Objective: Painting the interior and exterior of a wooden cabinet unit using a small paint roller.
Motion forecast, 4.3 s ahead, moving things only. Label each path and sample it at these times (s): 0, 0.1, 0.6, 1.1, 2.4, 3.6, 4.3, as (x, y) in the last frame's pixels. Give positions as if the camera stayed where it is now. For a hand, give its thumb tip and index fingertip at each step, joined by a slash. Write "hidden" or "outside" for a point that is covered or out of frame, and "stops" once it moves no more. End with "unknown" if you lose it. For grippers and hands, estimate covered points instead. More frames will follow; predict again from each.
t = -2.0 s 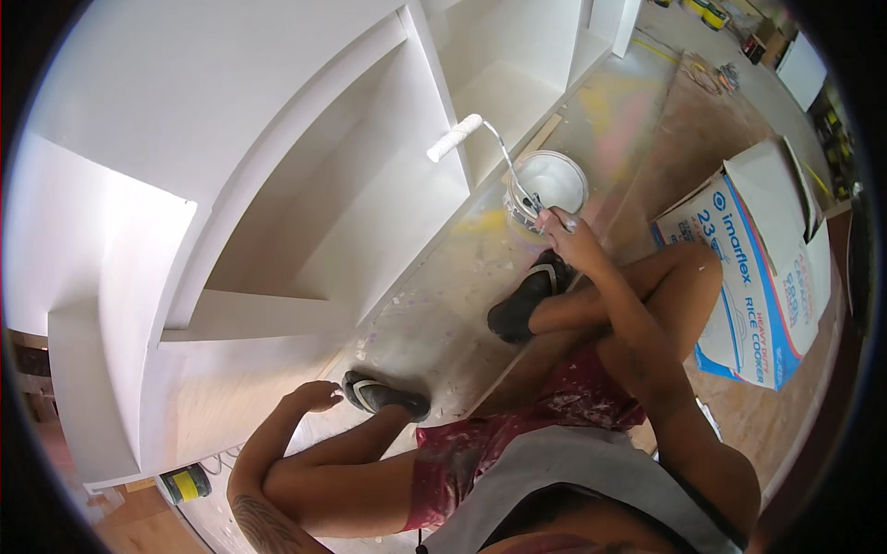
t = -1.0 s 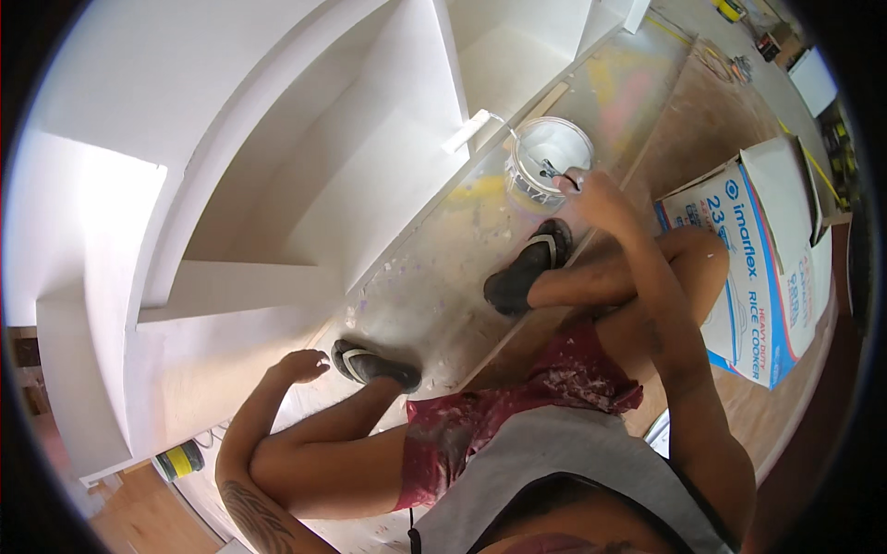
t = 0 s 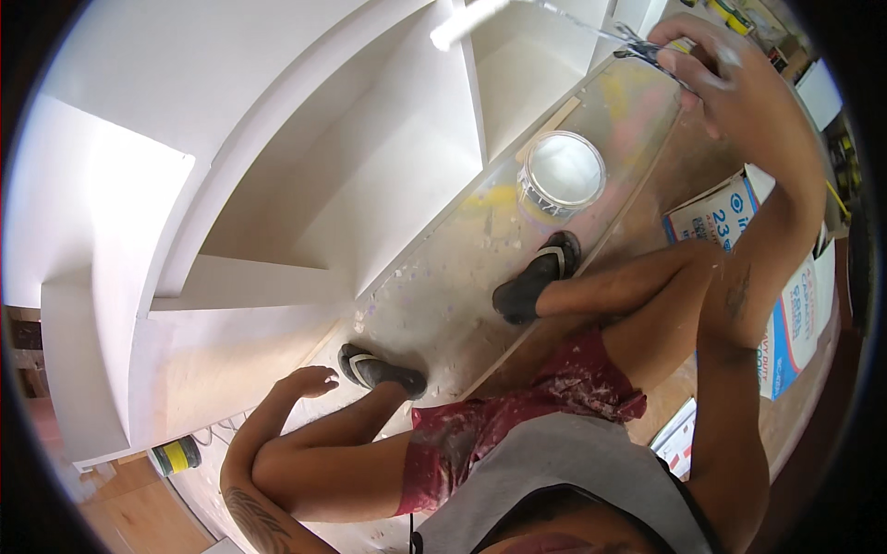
small white paint roller with dark handle: (582, 24) (611, 26) (445, 209) (315, 204) (332, 143) (445, 199) (325, 169)
left hand: (337, 384)/(335, 377) (336, 377)/(335, 370) (332, 377)/(331, 370) (342, 376)/(342, 367) (340, 377)/(337, 368) (333, 384)/(331, 375) (342, 370)/(341, 360)
right hand: (666, 62)/(662, 63) (677, 72)/(672, 81) (420, 302)/(408, 297) (271, 301)/(272, 305) (277, 199)/(280, 212) (494, 197)/(477, 177) (413, 103)/(347, 108)

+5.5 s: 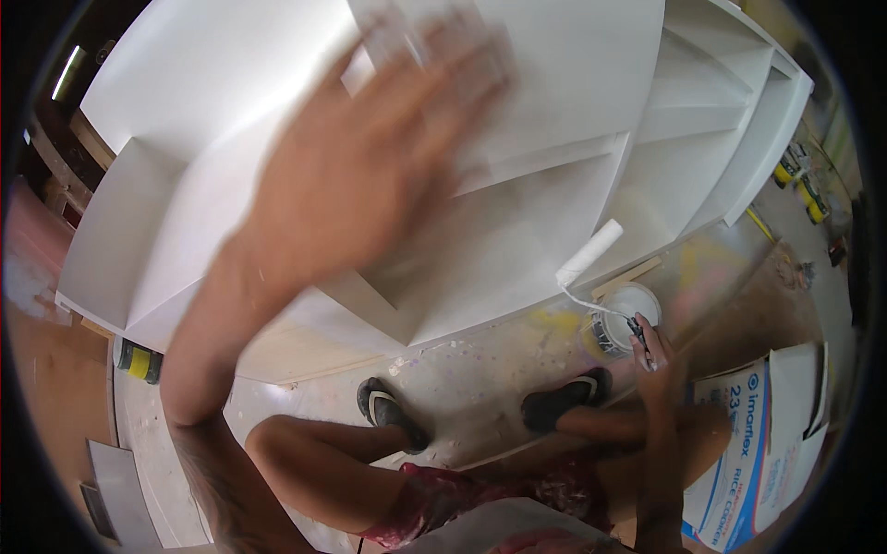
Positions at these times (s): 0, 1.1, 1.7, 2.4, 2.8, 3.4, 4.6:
small white paint roller with dark handle: (596, 307) (588, 314) (603, 294) (677, 287) (670, 298) (675, 306) (781, 392)
left hand: (443, 182)/(474, 99) (448, 118)/(458, 42) (556, 100)/(578, 31) (469, 196)/(518, 135) (483, 75)/(504, 1) (403, 89)/(425, 19) (427, 92)/(439, 16)
right hand: (639, 340)/(641, 318) (629, 342)/(632, 322) (632, 339)/(637, 318) (655, 346)/(654, 335) (650, 330)/(634, 332) (662, 337)/(641, 338) (765, 425)/(739, 401)

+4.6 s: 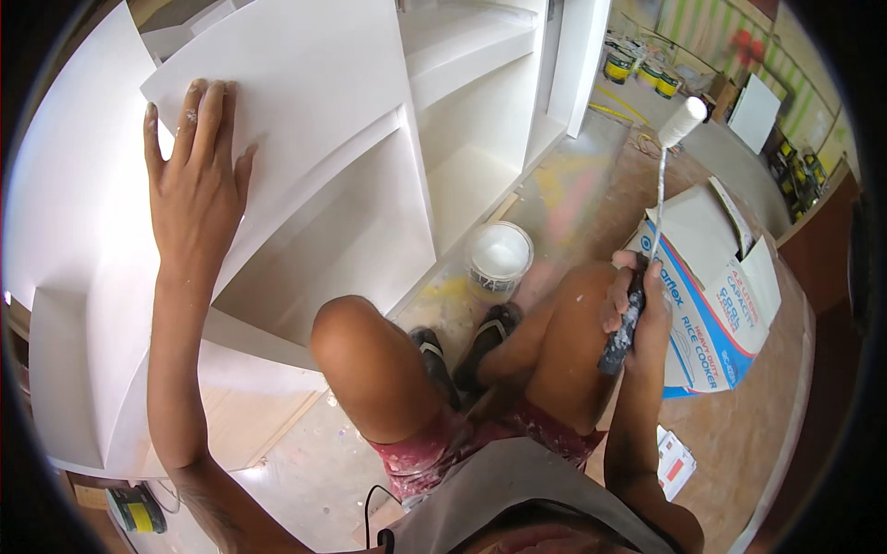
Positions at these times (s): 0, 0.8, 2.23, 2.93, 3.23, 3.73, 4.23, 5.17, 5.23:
small white paint roller with dark handle: (657, 229) (662, 294) hidden (660, 308) (673, 291) (682, 218) (647, 193) (660, 246) (644, 225)
white and blue rice cooker cardboard box: (707, 291) (707, 291) (707, 291) (707, 291) (707, 291) (707, 291) (696, 300) (752, 330) (752, 330)
left hand: (239, 146)/(229, 91) (293, 156)/(281, 111) (642, 366)/(645, 353) (595, 302)/(596, 292) (525, 198)/(527, 174) (497, 206)/(494, 181) (494, 204)/(489, 180) (559, 173)/(551, 164) (582, 192)/(573, 191)
right hand: (659, 262)/(619, 258) (657, 333)/(620, 324) (652, 328)/(622, 322) (666, 338)/(633, 331) (671, 332)/(634, 322) (686, 243)/(661, 245) (625, 192)/(620, 196) (651, 261)/(638, 266) (631, 238)/(616, 241)

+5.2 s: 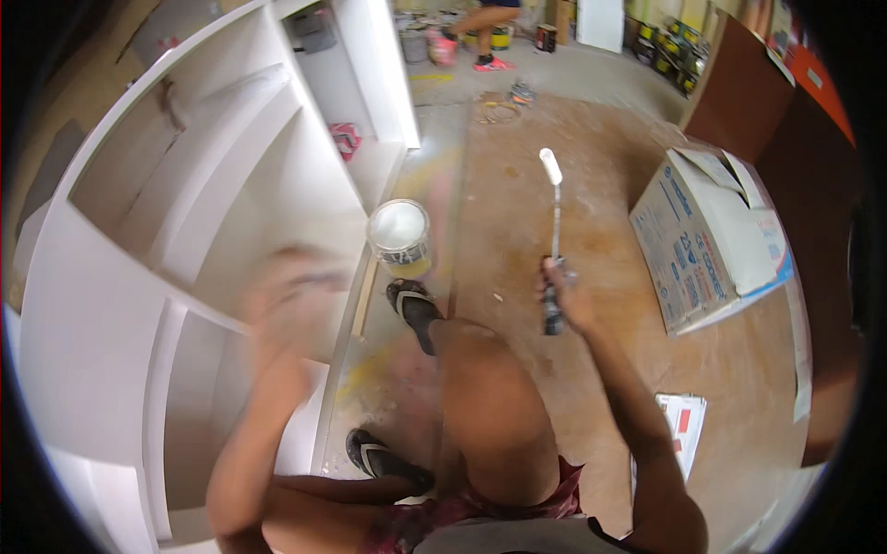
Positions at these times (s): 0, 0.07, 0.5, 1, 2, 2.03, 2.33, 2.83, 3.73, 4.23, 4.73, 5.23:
small white paint roller with dark handle: (556, 235) (523, 227) (443, 211) (415, 195) (385, 125) (386, 122) (400, 87) (455, 65) (483, 72) (480, 95) (469, 100) (428, 151)
open can of white paint: (401, 237) (401, 237) (401, 237) (401, 237) (401, 237) (401, 237) (401, 237) (401, 237) (415, 197) (411, 193) (402, 188) (407, 187)
left hand: (331, 301)/(327, 279) (402, 271)/(398, 264) (445, 260)/(442, 256) (423, 241)/(412, 235) (391, 165)/(385, 168) (393, 162)/(387, 166) (404, 131)/(398, 133) (462, 103)/(454, 108) (427, 213)/(406, 225) (407, 207)/(392, 205) (395, 197)/(390, 194) (398, 207)/(385, 203)
right hand: (552, 262)/(540, 270) (514, 254)/(499, 262) (460, 256)/(446, 255) (599, 283)/(603, 274) (561, 244)/(562, 235) (561, 245)/(561, 237) (556, 255)/(548, 260) (564, 148)/(544, 149) (514, 112)/(507, 112) (517, 119)/(515, 124) (501, 114)/(502, 117) (465, 141)/(468, 136)

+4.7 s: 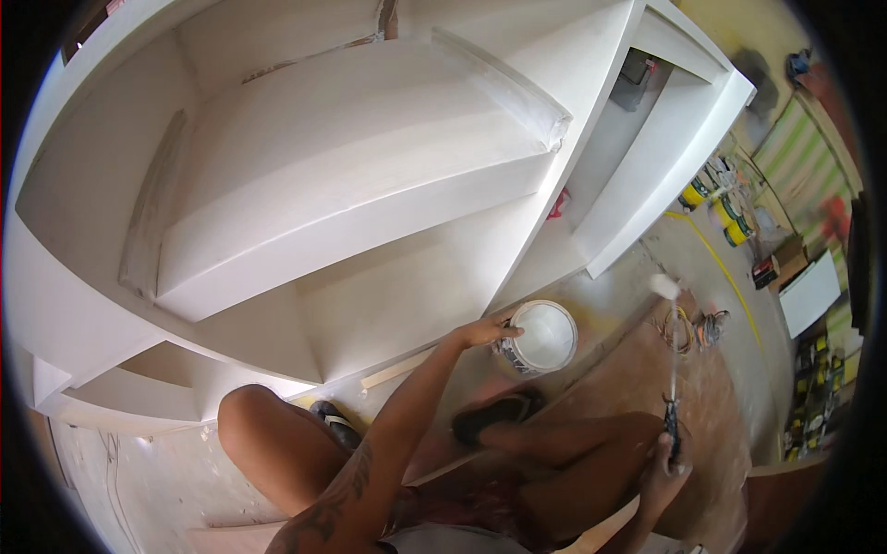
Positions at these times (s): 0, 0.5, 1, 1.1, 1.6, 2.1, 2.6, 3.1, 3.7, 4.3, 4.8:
small white paint roller with dark handle: (674, 374) (590, 364) (567, 340) (562, 340) (562, 340) (560, 342) (571, 345) stops
left hand: (522, 334)/(525, 315) (515, 343)/(512, 317) (511, 376)/(501, 340) (511, 379)/(501, 342) (515, 384)/(507, 361) (523, 362)/(501, 337) (526, 371)/(515, 342) (522, 355)/(503, 337) (515, 356)/(494, 335) (521, 357)/(504, 328) (523, 354)/(501, 330)
right hand: (670, 434)/(668, 426) (622, 403)/(631, 396) (578, 354)/(585, 355) (575, 354)/(582, 354) (580, 359)/(585, 360) (575, 360)/(581, 352) (581, 359)/(583, 350) (587, 357)/(585, 345) stops

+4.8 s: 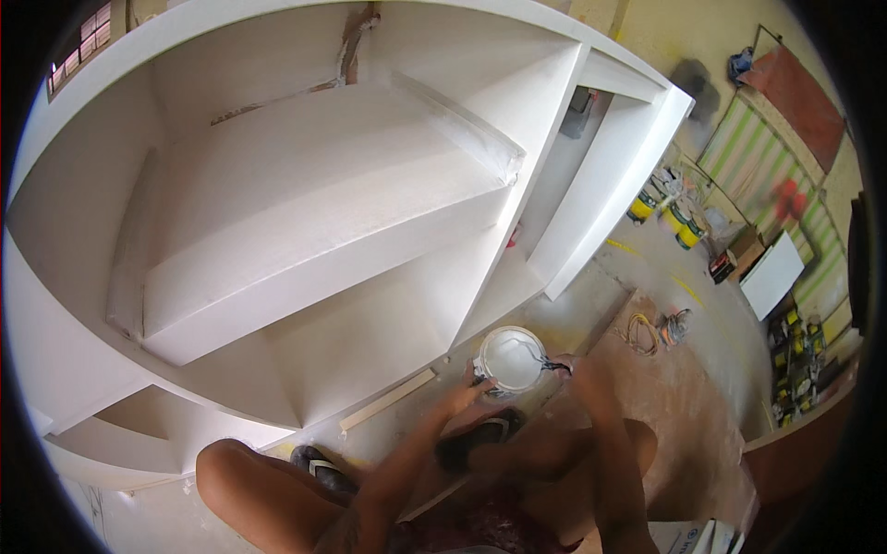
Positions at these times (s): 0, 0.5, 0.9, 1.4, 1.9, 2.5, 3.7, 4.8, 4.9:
small white paint roller with dark handle: (546, 364) (578, 369) (594, 179) (457, 66) (623, 165) (388, 42) (558, 122) (376, 60) (379, 62)
left hand: (495, 378)/(470, 359) (496, 382)/(469, 361) (500, 380)/(474, 363) (505, 380)/(481, 381) (509, 376)/(478, 367) (507, 376)/(474, 366) stops
right hand: (561, 371)/(559, 362) (620, 434)/(619, 410) (701, 299)/(683, 260) (535, 88)/(530, 74) (733, 253)/(721, 234) (427, 35)/(429, 40) (690, 198)/(666, 188) (411, 63)/(409, 65) (419, 66)/(415, 69)

